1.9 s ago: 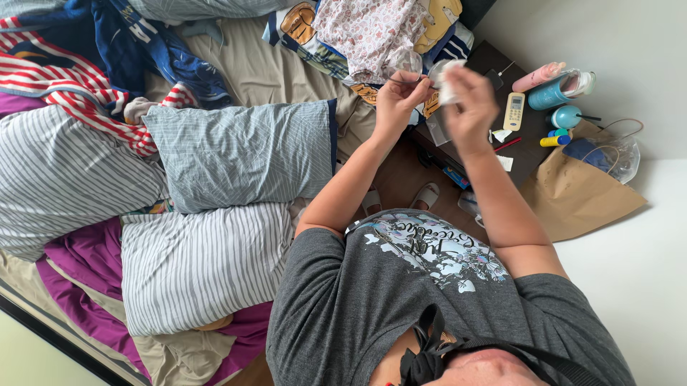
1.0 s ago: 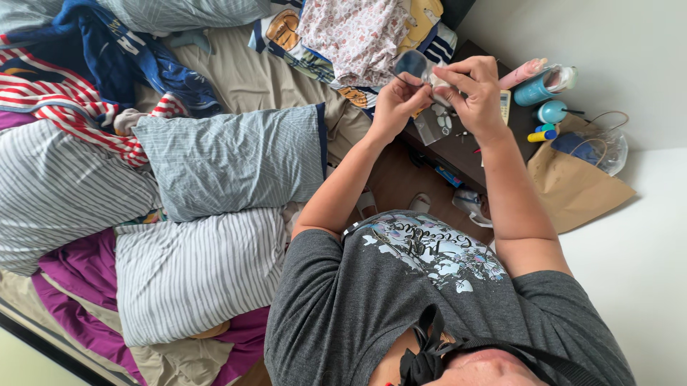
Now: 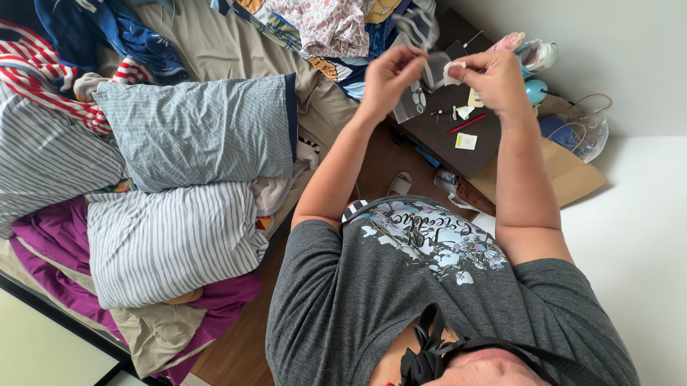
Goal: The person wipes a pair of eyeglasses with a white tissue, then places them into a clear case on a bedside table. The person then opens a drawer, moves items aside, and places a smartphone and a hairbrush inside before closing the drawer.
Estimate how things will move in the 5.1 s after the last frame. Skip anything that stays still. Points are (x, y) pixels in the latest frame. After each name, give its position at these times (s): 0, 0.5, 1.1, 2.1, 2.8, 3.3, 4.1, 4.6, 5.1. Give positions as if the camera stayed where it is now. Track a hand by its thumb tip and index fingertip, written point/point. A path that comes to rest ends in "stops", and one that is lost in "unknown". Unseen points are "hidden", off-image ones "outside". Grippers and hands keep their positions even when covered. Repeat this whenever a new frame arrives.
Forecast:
clear-framed eyeglasses: (425, 51) (414, 44) (417, 41) (423, 38) (417, 35) (412, 28) (419, 24) (428, 34) (430, 39)
white tissue: (453, 73) (436, 58) (440, 50) (438, 51) (453, 34) (459, 27) (449, 48) (437, 55) (452, 26)
left hand: (423, 62)/(425, 56) (415, 56)/(416, 55) (420, 55)/(418, 53) (420, 51)/(420, 46) (414, 48)/(415, 42) (409, 40)/(411, 35) (417, 40)/(416, 14) (423, 41)/(427, 23) (426, 45)/(428, 27)
right hand: (451, 73)/(454, 66) (446, 60)/(430, 54) (440, 61)/(432, 53) (429, 57)/(428, 52) (449, 35)/(450, 34) (466, 26)/(455, 17) (460, 40)/(446, 38) (440, 56)/(432, 45) (454, 32)/(459, 20)

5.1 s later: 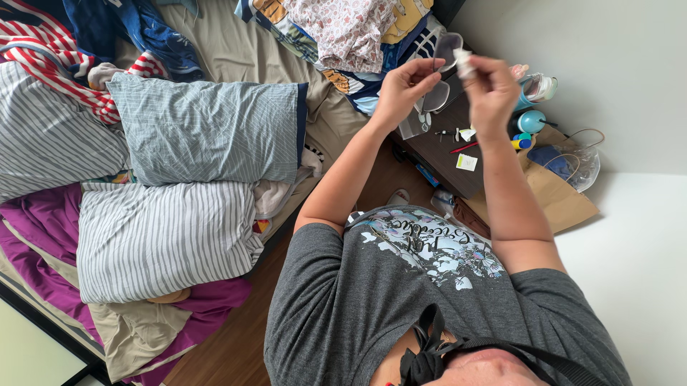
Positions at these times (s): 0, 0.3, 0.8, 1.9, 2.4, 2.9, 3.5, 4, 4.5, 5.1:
clear-framed eyeglasses: (442, 73) (442, 80) (442, 77) (445, 83) (446, 84) (446, 81) (441, 84) (441, 86) (438, 90) (439, 83)
white tissue: (464, 63) (464, 47) (457, 61) (465, 63) (469, 71) (456, 75) (452, 67) (465, 68) (458, 74) (437, 76)
left hand: (438, 77)/(442, 62) (440, 82)/(444, 67) (436, 78)/(436, 53) (438, 84)/(441, 78) (441, 81)/(443, 75) (439, 76)/(442, 69) (436, 81)/(437, 74) (438, 86)/(439, 78) (435, 92)/(437, 84) (434, 80)/(436, 71)
right hand: (465, 68)/(471, 59) (459, 54)/(460, 44) (457, 68)/(457, 63) (481, 57)/(483, 51) (483, 68)/(492, 59) (463, 74)/(477, 66) (478, 64)/(464, 55) (457, 75)/(465, 67) (472, 68)/(465, 67) (441, 77)/(442, 70)

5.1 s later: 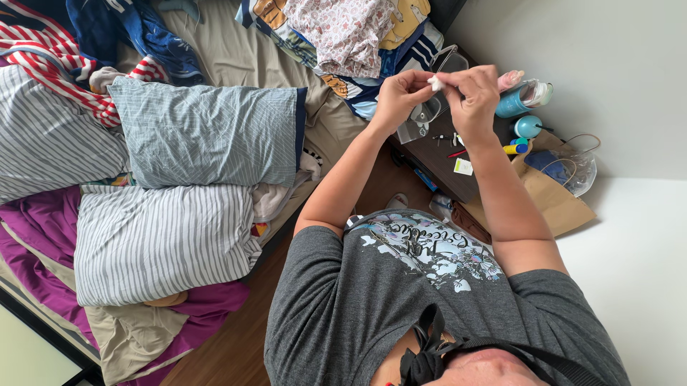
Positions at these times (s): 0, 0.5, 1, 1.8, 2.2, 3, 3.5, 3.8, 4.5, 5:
white tissue: (436, 83) (447, 69) (443, 68) (468, 54) (455, 72) (449, 72) (449, 85) (458, 82) (459, 87) (454, 72)
left hand: (434, 87)/(436, 78) (434, 92)/(436, 82) (434, 90)/(435, 80) (431, 85)/(433, 77) (432, 91)/(435, 84) (431, 82)/(433, 74) (430, 92)/(433, 80) (432, 99)/(433, 92) (432, 104)/(434, 97) (429, 94)/(433, 86)
right hand: (440, 84)/(441, 77) (455, 70)/(450, 63) (449, 68)/(446, 64) (469, 52)/(473, 49) (475, 57)/(462, 62) (446, 81)/(447, 71) (450, 88)/(450, 80) (470, 82)/(465, 76) (465, 86)/(463, 80) (469, 70)/(461, 70)

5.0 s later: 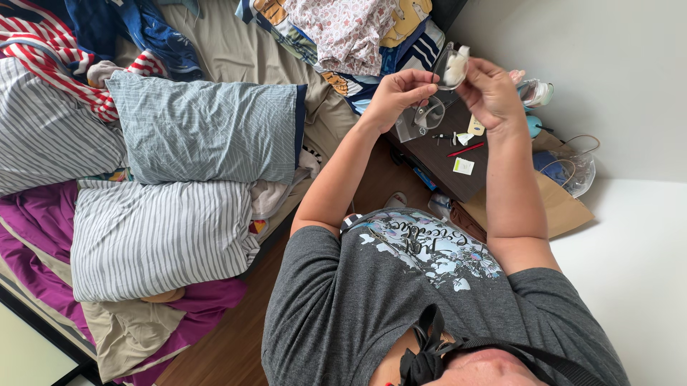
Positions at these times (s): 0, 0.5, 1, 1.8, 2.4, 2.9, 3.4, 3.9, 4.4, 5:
clear-framed eyeglasses: (440, 88) (433, 82) (434, 88) (427, 59) (418, 69) (422, 128) (407, 176) (408, 195) (424, 203) (427, 201)
white tissue: (457, 65) (488, 52) (448, 62) (435, 76) (458, 102) (476, 120) (421, 176) (428, 200) (442, 215) (451, 207)
left hand: (431, 88)/(435, 80) (424, 82)/(426, 74) (431, 89)/(432, 79) (420, 66)/(419, 58) (404, 73)/(406, 62) (417, 132)/(420, 124) (402, 175)/(407, 170) (401, 172)/(394, 162) (416, 185)/(423, 186) (416, 181)/(419, 182)
right hand: (473, 64)/(464, 63) (498, 52)/(494, 46) (453, 68)/(453, 58) (435, 86)/(436, 76) (466, 101)/(463, 99) (483, 117)/(478, 108) (418, 172)/(413, 169) (430, 199)/(423, 195) (442, 211)/(436, 213) (451, 215)/(446, 203)

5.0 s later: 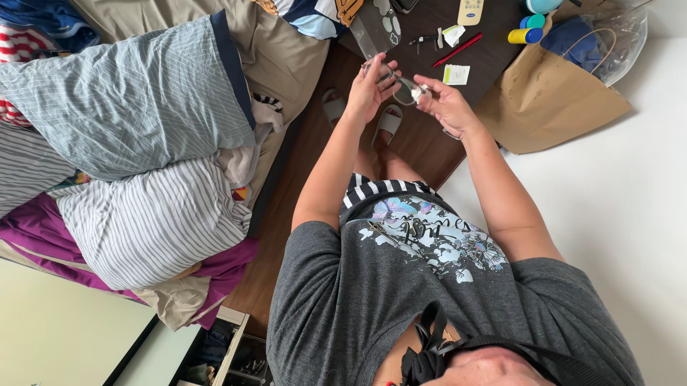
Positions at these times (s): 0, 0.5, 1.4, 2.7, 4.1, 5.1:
clear-framed eyeglasses: (394, 84) (394, 66) (403, 25) (408, 2) (391, 13) hidden
white tissue: (419, 93) (420, 67) outside stops
clear plastic glasses case: (376, 28) (376, 28) outside outside outside (414, 2)
left hand: (376, 59)/(383, 56) (375, 5)/(381, 26) outside (406, 13)/outside (404, 8)/outside (409, 10)/(416, 4)
right hand: (423, 99)/(417, 82) (413, 89)/(409, 78) (414, 24)/(404, 36) (410, 17)/outside (454, 18)/outside (405, 31)/(425, 15)

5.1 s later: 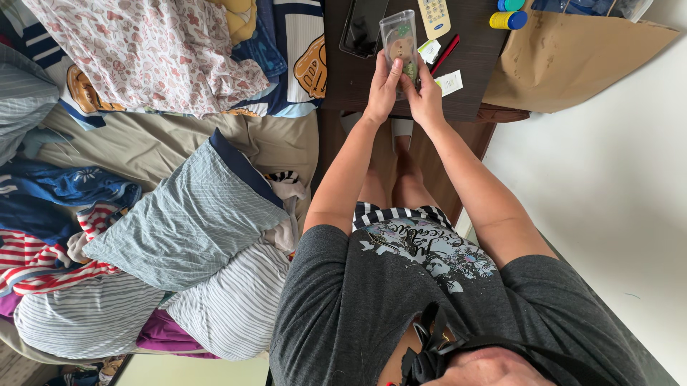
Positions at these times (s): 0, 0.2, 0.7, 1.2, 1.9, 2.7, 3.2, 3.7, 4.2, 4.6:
white tissue: (418, 71) (418, 71) (418, 71) (423, 56) (427, 55) (460, 48) (457, 46) (447, 45) (440, 54) (420, 80)
clear plastic glasses case: (399, 49) (391, 54) (387, 46) (403, 27) (406, 11) (401, 24) stops
torn white and green wipe wrapper: (429, 50) (429, 50) (429, 50) (437, 53) (444, 56) (453, 60) (449, 59) (444, 57) (436, 62) (415, 87)
left hand: (398, 60)/(401, 49) (393, 58)/(389, 50) (389, 54)/(375, 31) (406, 39)/(392, 15) (405, 36)/(393, 5) (419, 65)/(420, 61) (425, 71)/(429, 65) (423, 78)/(432, 67) (413, 71)/(410, 70) (403, 72)/(418, 67)
right hand: (402, 77)/(415, 53) (416, 73)/(421, 60) (414, 92)/(425, 52) (428, 75)/(421, 58) (432, 66)/(437, 59) (449, 60)/(448, 61) (451, 54)/(451, 57) (444, 53)/(445, 50) (438, 55)/(438, 56) (418, 80)/(425, 77)

